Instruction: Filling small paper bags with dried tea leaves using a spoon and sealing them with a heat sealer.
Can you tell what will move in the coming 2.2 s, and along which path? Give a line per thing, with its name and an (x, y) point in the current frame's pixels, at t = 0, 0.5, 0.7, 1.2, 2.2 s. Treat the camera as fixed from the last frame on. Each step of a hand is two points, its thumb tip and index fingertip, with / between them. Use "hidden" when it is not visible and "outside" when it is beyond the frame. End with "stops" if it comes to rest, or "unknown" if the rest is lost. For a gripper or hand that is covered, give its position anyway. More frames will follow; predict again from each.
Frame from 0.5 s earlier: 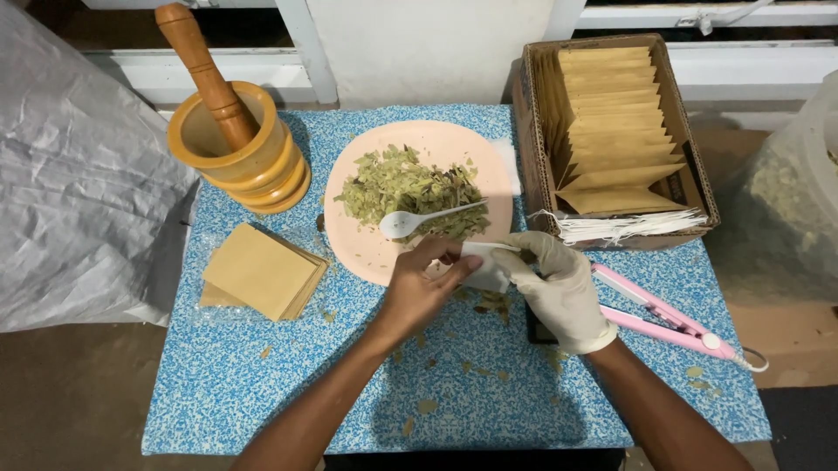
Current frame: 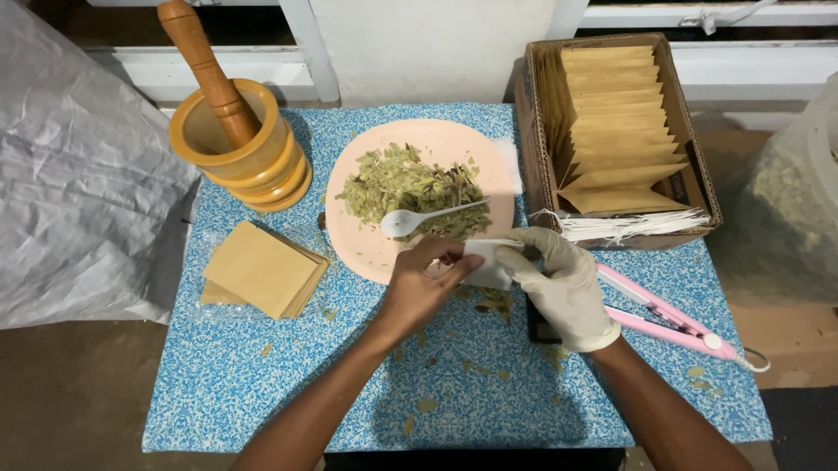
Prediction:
small white tea bag: (488, 263) (485, 259) (486, 258) (485, 256) (466, 238)
left hand: (482, 265)/(473, 256) (472, 257)/(466, 249) (470, 257)/(465, 247) (471, 251)/(465, 238) (450, 239)/(449, 227)
right hand: (492, 251)/(497, 240) (491, 255)/(496, 241) (491, 254)/(495, 242) (493, 260)/(504, 247) (617, 337)/(639, 273)

